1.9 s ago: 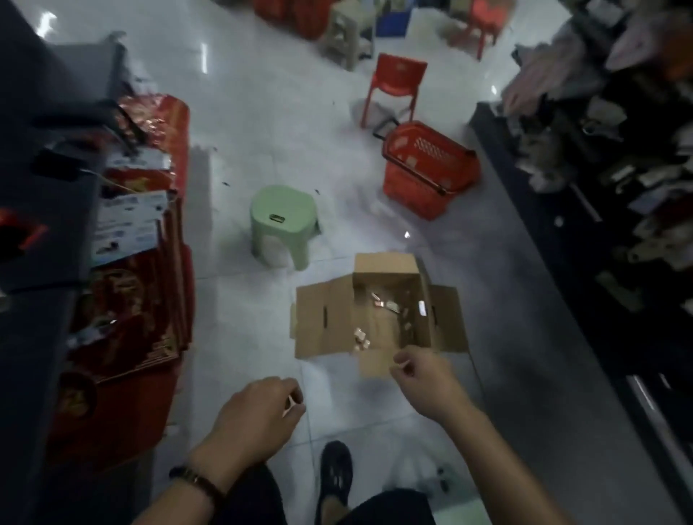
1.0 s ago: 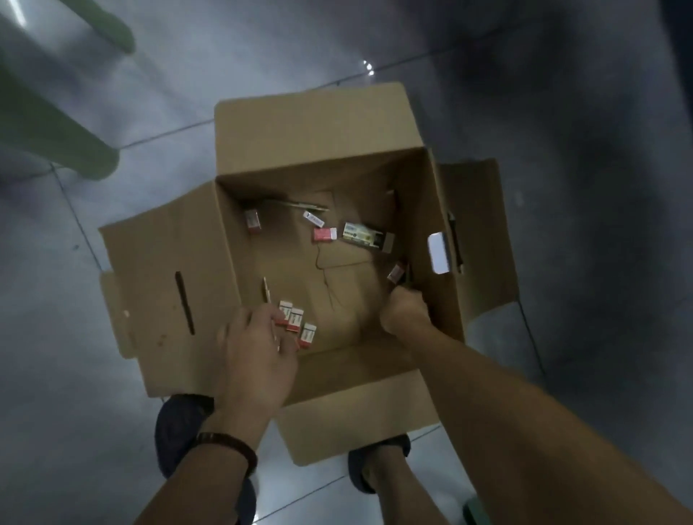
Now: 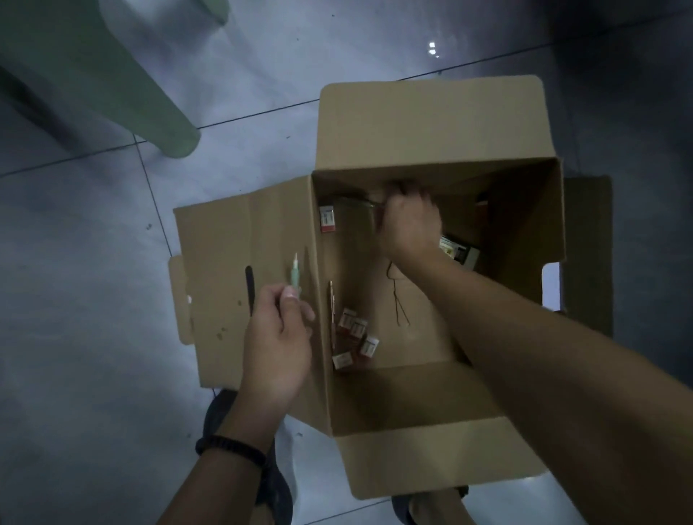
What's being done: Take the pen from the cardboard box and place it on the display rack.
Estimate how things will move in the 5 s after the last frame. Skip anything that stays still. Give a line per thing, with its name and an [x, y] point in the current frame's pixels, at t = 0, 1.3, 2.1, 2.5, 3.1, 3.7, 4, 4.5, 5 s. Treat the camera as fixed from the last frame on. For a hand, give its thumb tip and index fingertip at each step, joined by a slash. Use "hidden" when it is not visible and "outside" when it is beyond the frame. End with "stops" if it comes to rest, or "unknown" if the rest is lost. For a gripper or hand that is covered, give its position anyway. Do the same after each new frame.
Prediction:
light green pen: [295, 277] [278, 309] hidden hidden hidden hidden hidden hidden hidden
olive green pen: [366, 202] [344, 280] hidden hidden hidden hidden hidden hidden hidden
left hand: [289, 284]/[306, 295] [297, 315]/[305, 318] unknown
right hand: [384, 216]/[391, 199] [334, 305]/[331, 310] unknown

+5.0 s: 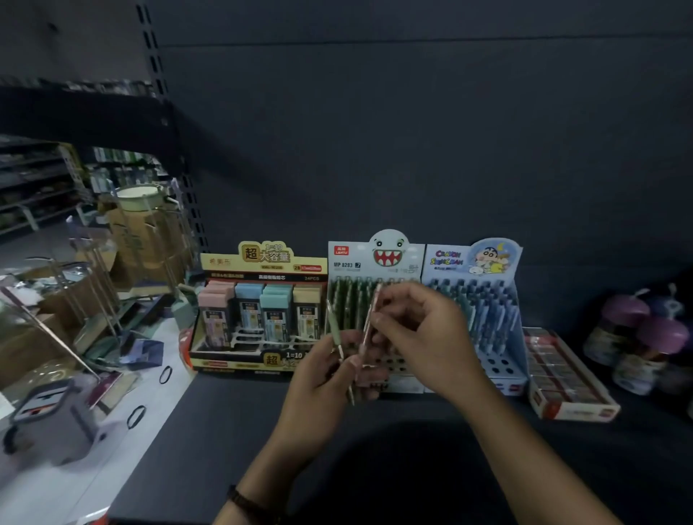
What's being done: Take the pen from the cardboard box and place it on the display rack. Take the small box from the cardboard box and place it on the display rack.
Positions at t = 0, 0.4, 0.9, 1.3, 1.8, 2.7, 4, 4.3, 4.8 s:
light green pen: [338, 341] [330, 343] [337, 359] [326, 340] [344, 325] [356, 327] hidden hidden hidden
pink pen: [369, 320] [424, 315] [405, 330] [402, 308] [402, 308] [402, 308] hidden hidden hidden
left hand: [353, 357]/[364, 340] [330, 364]/[350, 363] [334, 357]/[344, 352] [334, 345]/[330, 338] [325, 347]/[324, 334] [332, 397]/[336, 376] unknown
right hand: [374, 314]/[377, 297] [431, 302]/[436, 273] [407, 322]/[402, 298] [376, 328]/[374, 341] [369, 312]/[370, 302] [353, 335]/[364, 287] unknown

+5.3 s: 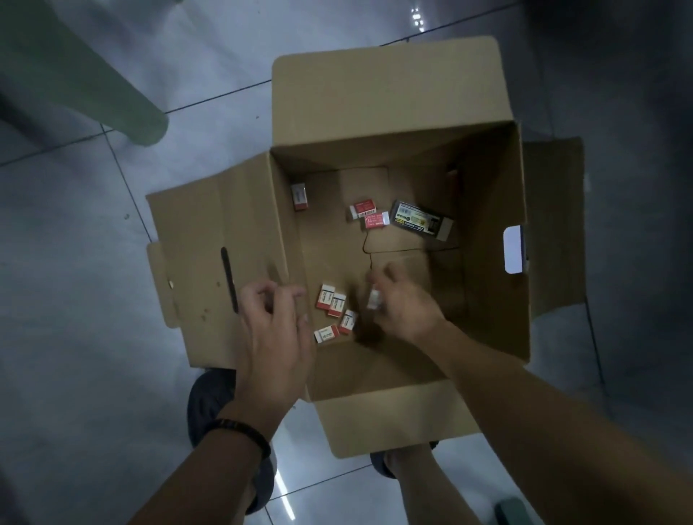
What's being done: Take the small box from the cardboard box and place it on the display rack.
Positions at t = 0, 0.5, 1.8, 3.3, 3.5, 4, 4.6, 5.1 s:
small red and white eraser box: [375, 298] [334, 299] hidden hidden hidden hidden hidden hidden
right hand: [379, 314]/[369, 274] [357, 327]/[323, 307] unknown

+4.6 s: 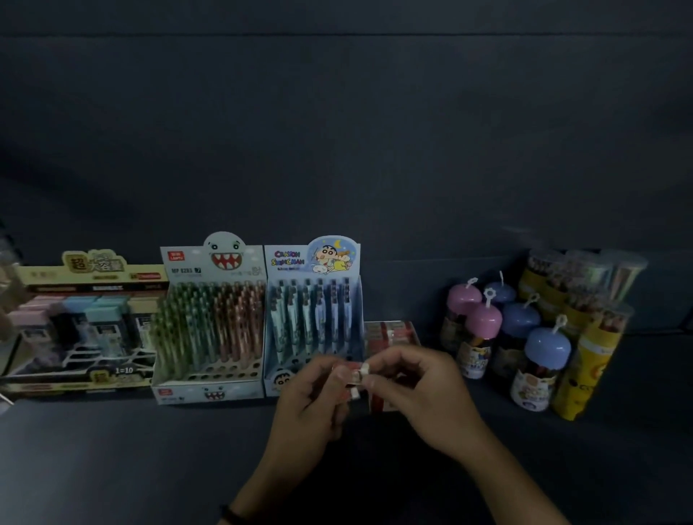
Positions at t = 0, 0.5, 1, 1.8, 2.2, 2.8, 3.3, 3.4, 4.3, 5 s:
small red and white eraser box: [356, 373] [365, 366] [403, 342] hidden hidden hidden hidden hidden hidden hidden
small red and white eraser box: [349, 395] [341, 394] [342, 381] [354, 365] [362, 360] [389, 339] [379, 354] [379, 356] hidden hidden
small red and white eraser box: hidden hidden hidden hidden hidden hidden [340, 369] [335, 368] [344, 379] [413, 350]
left hand: [340, 365]/[354, 373] [370, 396]/[378, 382] [345, 379]/[355, 373] [335, 371]/[345, 354] [349, 379]/[350, 367] [323, 389]/[323, 372] [338, 370]/[323, 333] [332, 368]/[320, 329] [338, 364]/[353, 364] [380, 412]/[393, 393]
right hand: [368, 379]/[368, 371] [364, 372]/[367, 349] [411, 340]/[401, 338] [392, 347]/[384, 345] [370, 366]/[372, 362] [391, 348]/[392, 343] [387, 350]/[376, 347] [385, 348]/[375, 348] [358, 387]/[347, 353] [421, 349]/[417, 351]

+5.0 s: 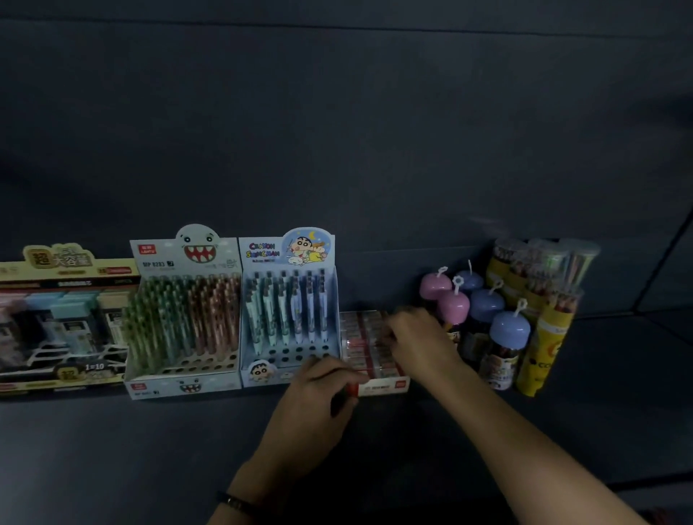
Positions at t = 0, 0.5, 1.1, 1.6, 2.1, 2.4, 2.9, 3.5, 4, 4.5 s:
left hand: [355, 397]/[367, 378] [371, 416]/[379, 398] unknown
right hand: [396, 337]/[392, 338] [420, 368]/[412, 363] unknown

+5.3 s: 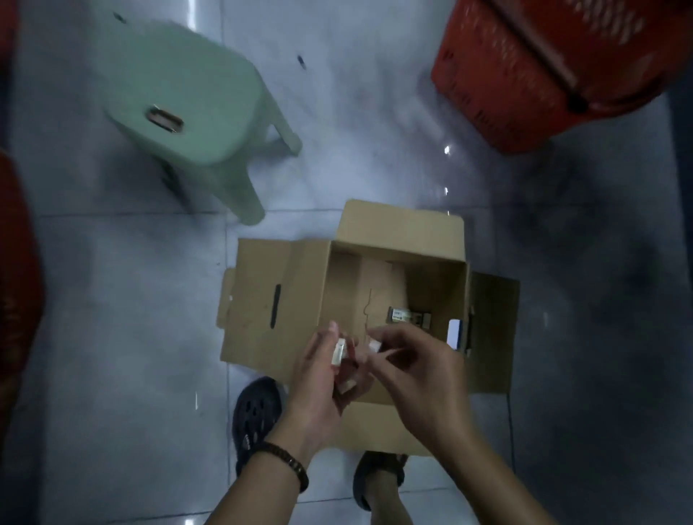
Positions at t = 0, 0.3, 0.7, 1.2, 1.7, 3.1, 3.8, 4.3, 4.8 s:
small red and white eraser box: [339, 353] outside hidden hidden hidden hidden hidden hidden hidden
small pink-red eraser box: [297, 441] outside hidden hidden hidden hidden hidden hidden hidden
small red and white eraser box: [372, 346] [118, 492] hidden hidden hidden hidden hidden hidden hidden

